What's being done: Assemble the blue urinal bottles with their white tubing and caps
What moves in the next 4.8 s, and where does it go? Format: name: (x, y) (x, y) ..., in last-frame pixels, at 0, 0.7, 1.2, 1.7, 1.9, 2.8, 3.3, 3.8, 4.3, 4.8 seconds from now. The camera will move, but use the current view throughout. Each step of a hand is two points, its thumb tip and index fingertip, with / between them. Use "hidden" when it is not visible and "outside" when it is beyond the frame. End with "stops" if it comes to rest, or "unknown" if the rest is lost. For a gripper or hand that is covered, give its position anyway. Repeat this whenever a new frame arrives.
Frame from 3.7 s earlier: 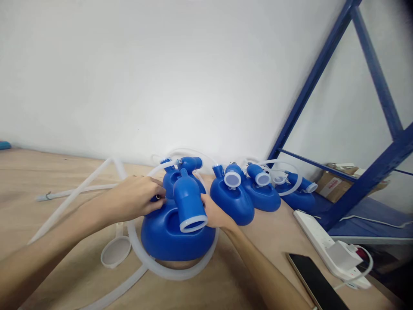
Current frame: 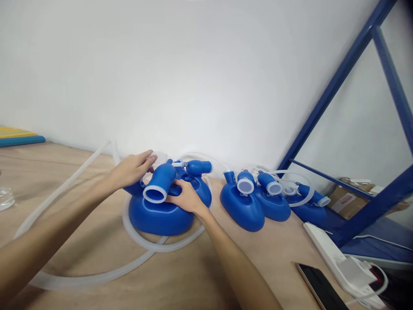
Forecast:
blue urinal bottle body: (161, 214) (153, 221) (168, 223) stops
blue funnel receiver with hook: (161, 182) (143, 183) (158, 188) (158, 188) (158, 188) (166, 186) stops
white corrugated tube: (52, 282) (65, 284) (106, 257) (204, 288) (208, 284) (204, 280) (208, 277) (209, 278) (210, 269) (214, 244)
translucent white cap with strap: (158, 158) (155, 159) (154, 157) (170, 164) (169, 163) hidden hidden hidden hidden hidden
left hand: (157, 156)/(150, 164) (151, 154)/(146, 163) (149, 152)/(144, 161) (169, 162)/(162, 170) (169, 158)/(169, 160) (176, 188)/(179, 167) (172, 198)/(182, 171) (172, 199)/(180, 174) (170, 201)/(180, 175) (165, 202)/(180, 177)
right hand: (157, 197)/(160, 185) (178, 193)/(168, 199) (183, 210)/(179, 214) (197, 223)/(200, 223) (196, 220)/(199, 218) (211, 193)/(207, 180) (211, 187)/(203, 175) (213, 188)/(201, 179) (205, 183)/(195, 179) (187, 166)/(192, 182)

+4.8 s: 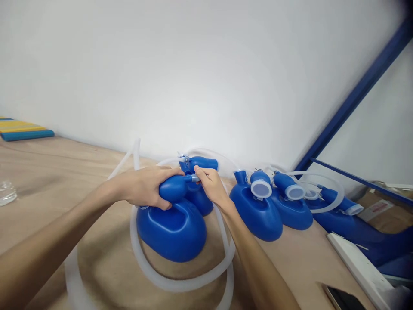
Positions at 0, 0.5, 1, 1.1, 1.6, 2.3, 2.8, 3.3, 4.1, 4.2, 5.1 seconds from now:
blue funnel receiver with hook: (169, 189) (173, 191) (168, 189) (168, 189) (169, 190) (168, 190) (169, 190) (168, 190) (168, 189) (165, 188) (134, 199)
white corrugated tube: (227, 263) (229, 251) (233, 257) (234, 256) (235, 258) (233, 257) (234, 258) (235, 256) (236, 255) (237, 256) (233, 263)
left hand: (169, 206)/(186, 177) (171, 207)/(185, 183) (168, 207)/(180, 182) (168, 207)/(180, 183) (167, 207)/(183, 181) (168, 206)/(183, 180) (167, 206)/(180, 184) (166, 207)/(181, 181) (176, 206)/(181, 176) (183, 191)/(178, 164) unknown
right hand: (195, 164)/(200, 183) (186, 167)/(196, 183) (198, 179)/(192, 175) (195, 181)/(189, 175) (193, 186)/(186, 175) (185, 186)/(182, 176) (192, 174)/(188, 178) (193, 176)/(197, 184) (193, 176)/(197, 183) (194, 176)/(191, 181) (164, 203)/(168, 164)

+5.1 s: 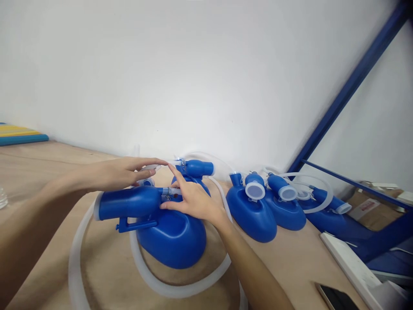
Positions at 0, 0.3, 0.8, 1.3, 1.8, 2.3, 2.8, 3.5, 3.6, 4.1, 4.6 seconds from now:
blue funnel receiver with hook: (130, 202) (154, 175) (177, 159) (177, 173) (182, 172) (216, 164) (234, 151) (230, 152) (230, 152) (230, 149) (227, 152)
white corrugated tube: (227, 263) (231, 254) (233, 253) (235, 253) (242, 254) (241, 260) (240, 262) (239, 259) (240, 259) (240, 260) (243, 262)
translucent white cap with strap: hidden (144, 148) (151, 151) (147, 161) (149, 156) (186, 150) (212, 132) (209, 133) (210, 133) (209, 126) (203, 131)
right hand: (160, 206)/(164, 167) (183, 179)/(180, 168) (199, 169)/(197, 159) (177, 198)/(190, 160) (186, 203)/(195, 154) (217, 187)/(224, 150) (230, 173)/(240, 146) (228, 174)/(234, 150) (229, 174)/(235, 150) (226, 174)/(236, 147) (223, 177)/(235, 147)

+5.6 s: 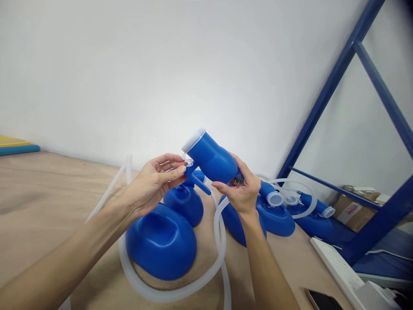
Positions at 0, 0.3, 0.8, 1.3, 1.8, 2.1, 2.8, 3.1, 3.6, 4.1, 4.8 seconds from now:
blue funnel receiver with hook: (212, 158) (212, 159) (213, 159) (212, 158) (212, 159) (212, 159) (220, 155) (217, 156) (225, 155) (224, 155) (214, 161)
translucent white cap with strap: (194, 139) (192, 140) (192, 140) (192, 140) (192, 140) (191, 140) (202, 136) (198, 138) (207, 137) (207, 137) (194, 145)
left hand: (190, 167)/(183, 160) (190, 167)/(184, 161) (191, 168)/(184, 161) (191, 167)/(184, 161) (189, 168)/(183, 161) (186, 169)/(182, 161) (188, 157)/(186, 163) (185, 153)/(176, 176) (175, 144)/(194, 164) (183, 150)/(194, 166) (182, 151)/(169, 175)
right hand: (209, 178)/(225, 154) (208, 178)/(224, 153) (207, 180)/(226, 153) (207, 180)/(226, 154) (207, 183)/(226, 153) (205, 183)/(228, 151) (215, 180)/(236, 150) (213, 183)/(234, 151) (218, 180)/(240, 151) (219, 179)/(239, 150) (214, 184)/(228, 154)

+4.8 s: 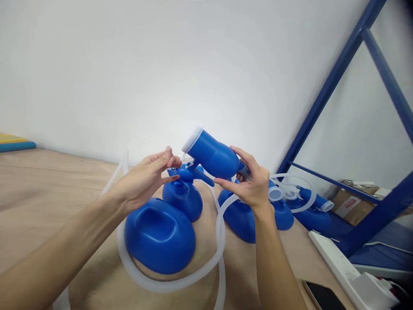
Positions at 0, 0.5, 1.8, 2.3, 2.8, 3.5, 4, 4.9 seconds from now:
blue urinal bottle body: (160, 237) (160, 237) (160, 237) (160, 237) (160, 237) (160, 237) (157, 243) (213, 218)
blue funnel receiver with hook: (213, 156) (201, 158) hidden hidden (126, 127) (142, 193) (163, 204) (209, 199)
white corrugated tube: (220, 252) (219, 252) (199, 239) (195, 211) (209, 229) (189, 280) (189, 285) (222, 294)
translucent white cap with strap: (192, 139) (179, 147) hidden hidden (91, 133) (119, 216) (141, 228) (226, 225)
left hand: (178, 145)/(166, 170) (160, 131)/(149, 149) unknown
right hand: (212, 179)/(227, 148) (206, 182)/(216, 146) (201, 178)/(199, 182) (248, 145)/(248, 141) (267, 146)/(271, 138) (175, 211)/(182, 198) (170, 231)/(190, 218) (220, 199)/(225, 195)

